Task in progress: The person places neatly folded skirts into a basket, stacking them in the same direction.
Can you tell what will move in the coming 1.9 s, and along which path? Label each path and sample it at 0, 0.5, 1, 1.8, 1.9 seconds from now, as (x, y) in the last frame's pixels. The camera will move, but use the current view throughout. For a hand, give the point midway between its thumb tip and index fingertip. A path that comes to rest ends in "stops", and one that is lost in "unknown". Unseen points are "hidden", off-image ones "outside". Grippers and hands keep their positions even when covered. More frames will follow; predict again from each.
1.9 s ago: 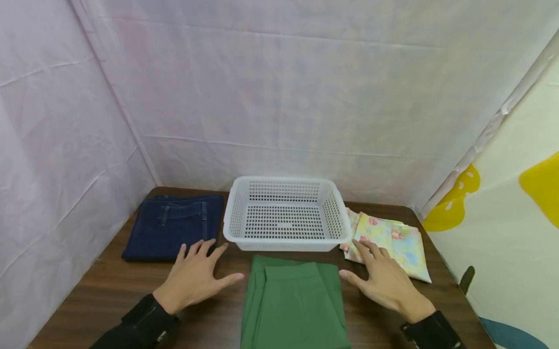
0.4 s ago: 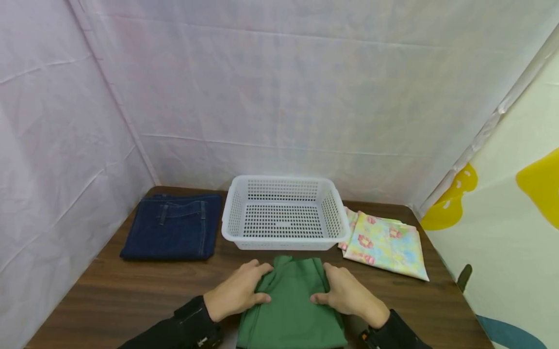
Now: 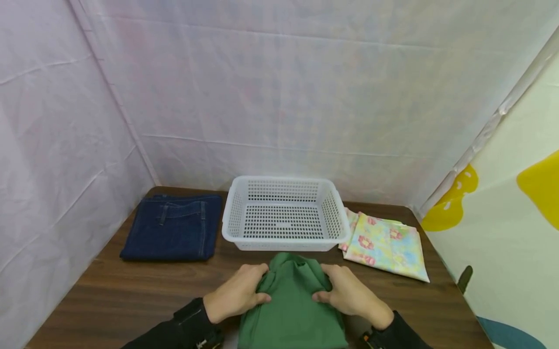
folded green skirt: (293, 302) (294, 298) (295, 278) (294, 243) (294, 238)
left hand: (271, 289) (272, 287) (271, 265) (267, 229) (267, 224)
right hand: (308, 286) (311, 281) (315, 255) (318, 223) (319, 218)

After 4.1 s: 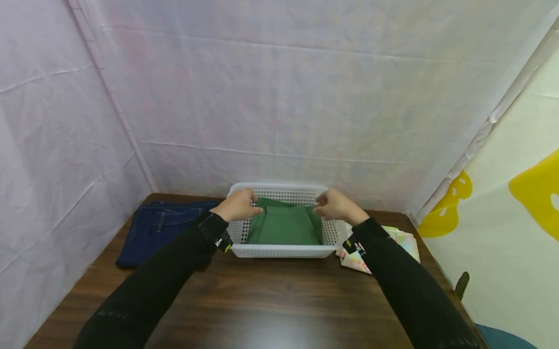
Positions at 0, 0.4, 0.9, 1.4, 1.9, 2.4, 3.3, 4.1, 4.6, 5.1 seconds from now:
folded pastel floral skirt: (384, 246) (384, 246) (384, 246) (384, 246) (380, 251) (380, 273) (368, 298) (331, 299) (309, 298) (294, 299)
left hand: (258, 205) (259, 215) (263, 231) (271, 247) (287, 260) (310, 284) (335, 304) (301, 304) (278, 302) (262, 301)
right hand: (313, 206) (320, 208) (345, 217) (355, 245) (356, 252) (356, 261) (346, 286) (315, 286) (296, 285) (282, 287)

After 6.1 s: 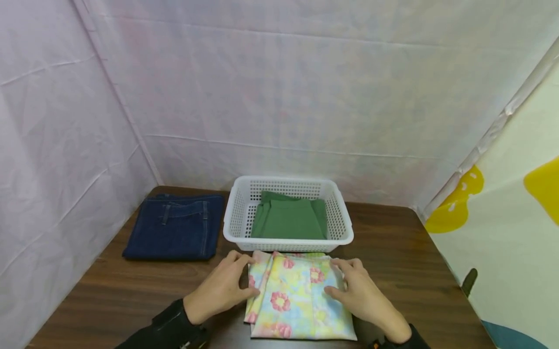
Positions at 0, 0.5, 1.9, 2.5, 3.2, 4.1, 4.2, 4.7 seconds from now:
folded pastel floral skirt: (299, 296) (299, 296) (294, 296) (294, 296) (295, 294) (298, 283) (298, 282) (300, 273)
left hand: (256, 275) (262, 274) (277, 280) (275, 278) (274, 274) (275, 263) (276, 261) (276, 253)
right hand: (324, 274) (328, 276) (310, 271) (310, 270) (312, 266) (319, 253) (320, 252) (324, 245)

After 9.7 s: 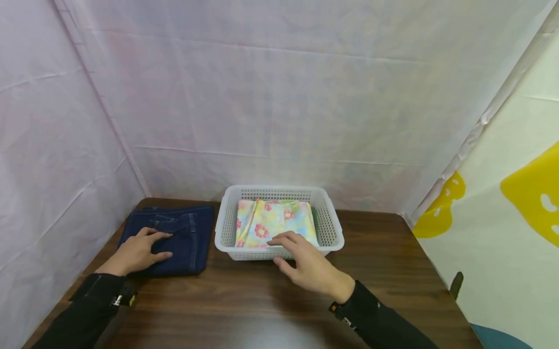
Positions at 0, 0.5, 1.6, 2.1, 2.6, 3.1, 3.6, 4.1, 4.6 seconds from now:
folded dark blue denim skirt: (163, 240) (166, 240) (162, 276) (170, 295) (189, 299) (218, 305) (246, 309) (273, 313) (289, 314)
left hand: (171, 245) (176, 230) (169, 268) (176, 283) (197, 286) (220, 290) (241, 294) (264, 297) (272, 296)
right hand: (269, 252) (263, 258) (228, 289) (202, 304) (212, 299) (240, 297) (272, 292) (298, 294) (310, 292)

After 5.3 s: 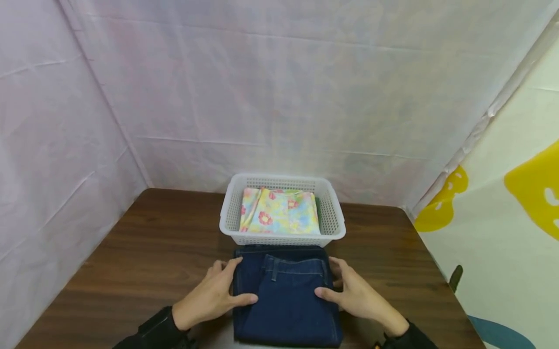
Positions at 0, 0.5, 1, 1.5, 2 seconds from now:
left hand: (247, 275) (260, 276) (268, 273) (265, 270) (266, 265)
right hand: (322, 271) (314, 275) (305, 273) (302, 270) (310, 263)

